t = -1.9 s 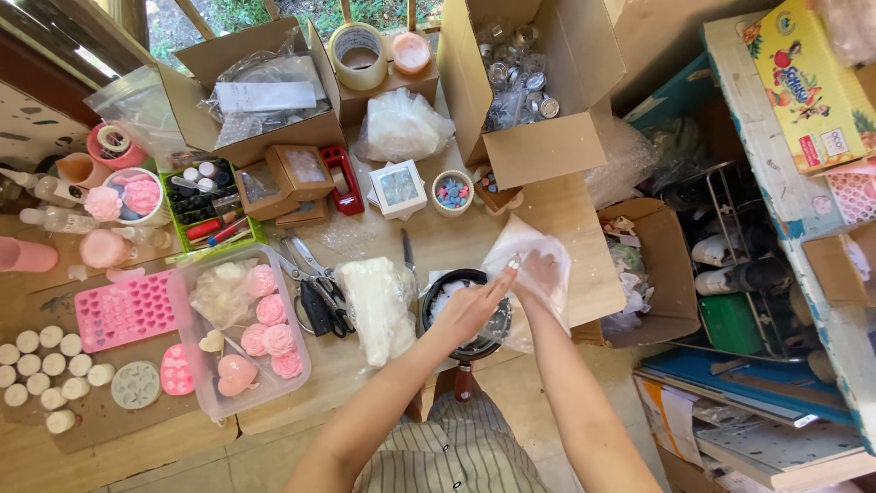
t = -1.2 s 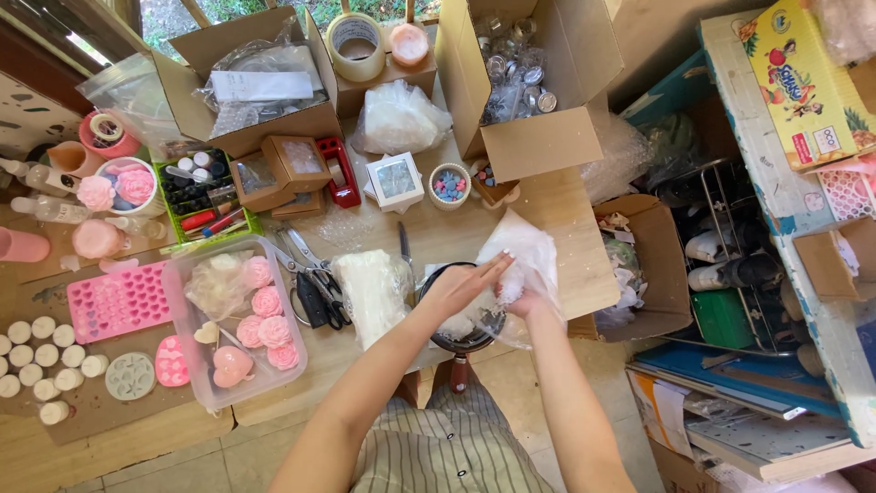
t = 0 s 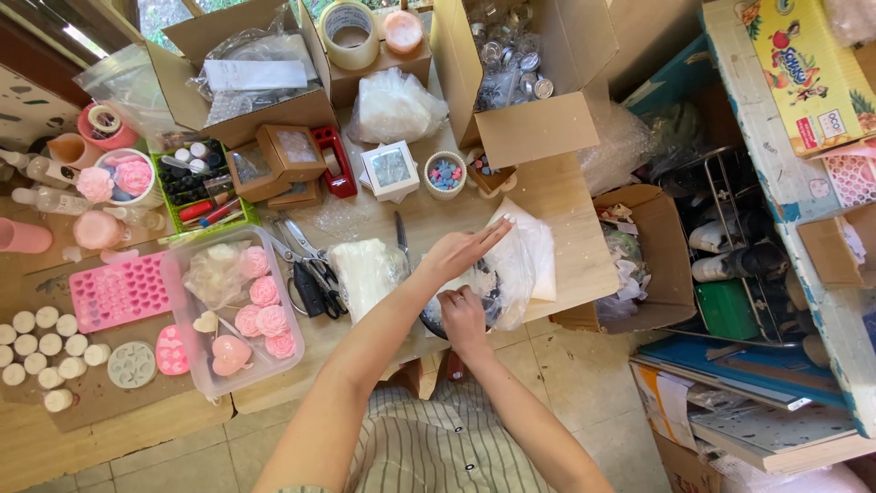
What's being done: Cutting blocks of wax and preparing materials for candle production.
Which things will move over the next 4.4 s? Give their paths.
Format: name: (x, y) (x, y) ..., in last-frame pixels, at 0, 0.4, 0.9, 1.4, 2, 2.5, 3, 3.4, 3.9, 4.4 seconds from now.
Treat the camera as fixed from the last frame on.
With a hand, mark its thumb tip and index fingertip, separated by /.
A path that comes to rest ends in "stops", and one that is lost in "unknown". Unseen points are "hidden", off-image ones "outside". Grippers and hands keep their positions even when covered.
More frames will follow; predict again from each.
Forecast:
plastic bag of white wax flakes: (523, 263) (527, 267) (547, 257) (605, 258) (564, 271) (543, 261) (533, 262) (544, 263) stops
left hand: (472, 245)/(508, 220) (471, 250)/(512, 222) (515, 225)/(531, 211) (576, 252)/(560, 248) (556, 303)/(542, 246) (599, 310)/(588, 242) (506, 295)/(493, 254) (502, 314)/(478, 290) (523, 317)/(506, 294) (522, 312)/(525, 313)
right hand: (446, 304)/(440, 293) (444, 307)/(441, 297) (608, 276)/(602, 268) (689, 235)/(675, 227) (548, 269)/(540, 271) (524, 271)/(526, 255) (516, 270)/(528, 278) (466, 280)/(474, 286) (449, 279)/(445, 275) (453, 294)/(443, 296)

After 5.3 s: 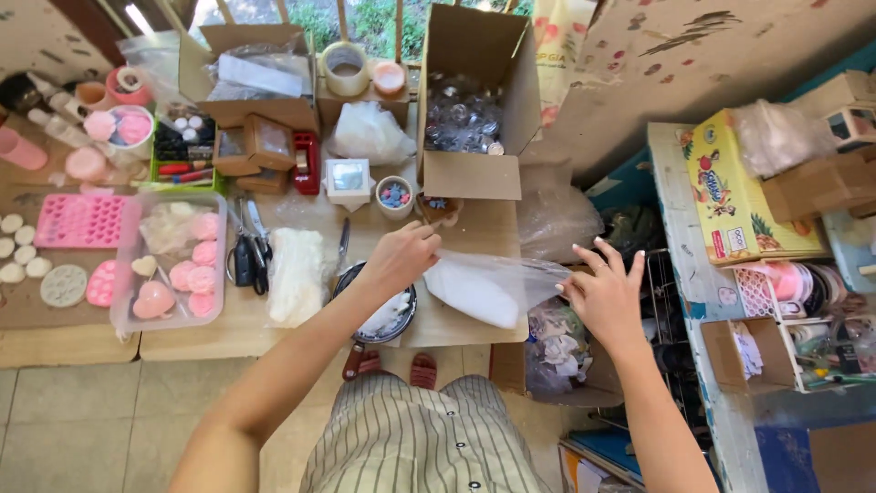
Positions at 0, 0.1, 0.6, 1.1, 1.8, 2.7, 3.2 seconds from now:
plastic bag of white wax flakes: (482, 289) (490, 288) (475, 280) (469, 290) (465, 298) stops
left hand: (436, 261)/(427, 253) (445, 262)/(438, 251) (433, 252)/(430, 245) (429, 278)/(428, 270) (435, 289)/(428, 284) (470, 276)/(467, 276) (472, 268)/(470, 263)
right hand: (562, 287)/(571, 287) (576, 294)/(586, 294) (537, 277)/(535, 273) (527, 303)/(520, 306) (509, 305)/(510, 306) (481, 274)/(494, 267) (480, 290)/(478, 272)

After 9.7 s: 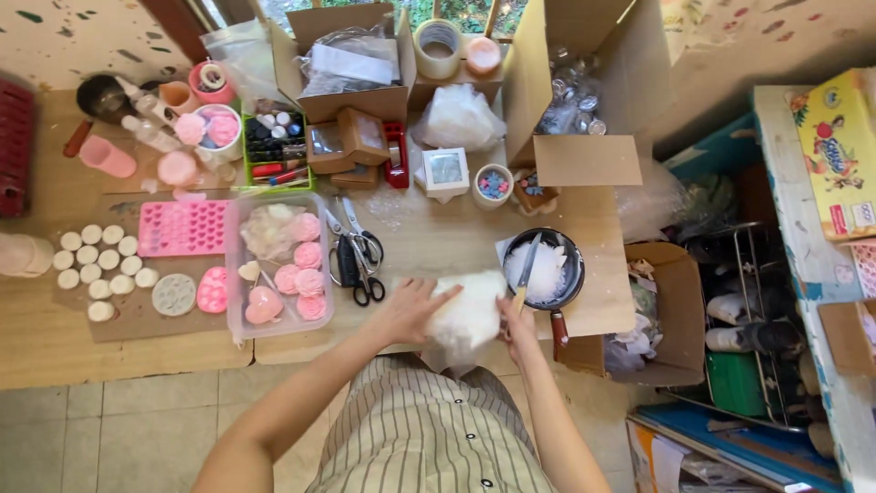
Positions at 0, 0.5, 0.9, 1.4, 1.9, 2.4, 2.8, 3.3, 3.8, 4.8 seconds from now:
wax block in a clear plastic bag: (464, 315) (444, 298) (443, 282) (449, 278) (434, 269) (430, 279) (437, 277) (452, 274) (455, 278) (458, 283)
knife with wooden handle: (524, 278) (495, 299) (486, 267) (480, 259) stops
left hand: (435, 337)/(459, 280) (438, 287)/(467, 294) (409, 267)/(427, 251) (420, 264)/(431, 263) (429, 264)/(414, 259) (430, 271)/(412, 260) (445, 277)/(443, 271) (438, 270)/(434, 266) (461, 274)/(460, 266) (470, 278)/(464, 273)
right hand: (510, 296)/(504, 301) (488, 326)/(492, 332) (484, 294)/(495, 283) (443, 269)/(453, 254) (467, 273)/(467, 262) (458, 280)/(457, 275) (450, 281)/(454, 275) (468, 278)/(473, 272) (473, 279)/(474, 275) (475, 286)/(480, 284)

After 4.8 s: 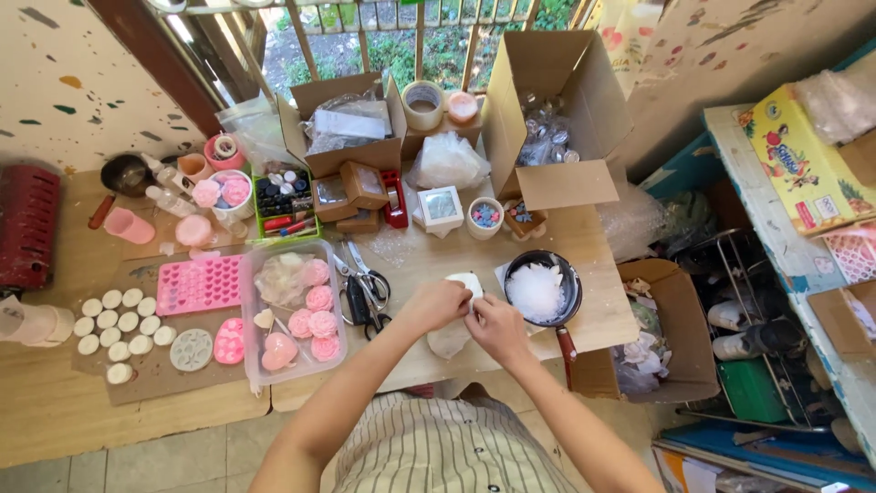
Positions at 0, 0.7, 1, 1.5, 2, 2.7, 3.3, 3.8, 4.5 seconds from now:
wax block in a clear plastic bag: (456, 311) (455, 308) (457, 305) (456, 320) (455, 307) (443, 332) (418, 321) (426, 317) (404, 297)
left hand: (467, 307)/(461, 303) (451, 316)/(446, 315) (430, 320)/(427, 318) (434, 301)/(435, 295) (458, 339)/(454, 327) (393, 293)/(382, 312) (421, 241)/(410, 255) (418, 245)/(414, 251) (449, 302)/(459, 276)
right hand: (472, 314)/(477, 312) (481, 304)/(468, 296) (498, 289)/(498, 284) (506, 283)/(504, 279) (476, 305)/(466, 320) (502, 324)/(514, 347) (475, 295)/(479, 312) (478, 325)/(479, 322) (705, 334)/(714, 323)

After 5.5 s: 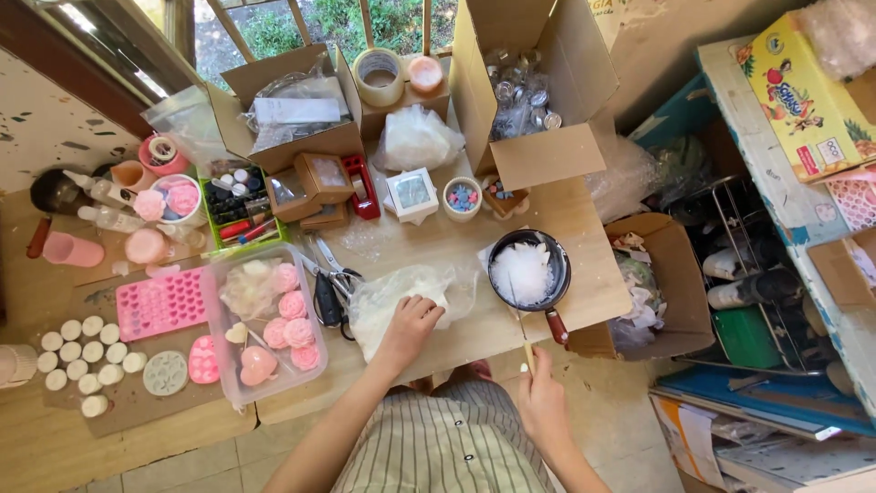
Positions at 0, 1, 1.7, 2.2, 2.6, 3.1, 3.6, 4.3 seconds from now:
knife with wooden handle: (526, 342) (475, 318) (456, 303) (453, 306) (453, 306) (467, 304) (474, 302) (459, 306)
left hand: (433, 324)/(443, 310) (440, 330)/(417, 257) stops
right hand: (522, 367)/(528, 346) (502, 349)/(504, 338) (468, 318)/(478, 322) (463, 321)/(471, 325) (461, 320)/(469, 326) (470, 310)/(476, 329) (482, 314)/(493, 325) (469, 322)/(479, 326)

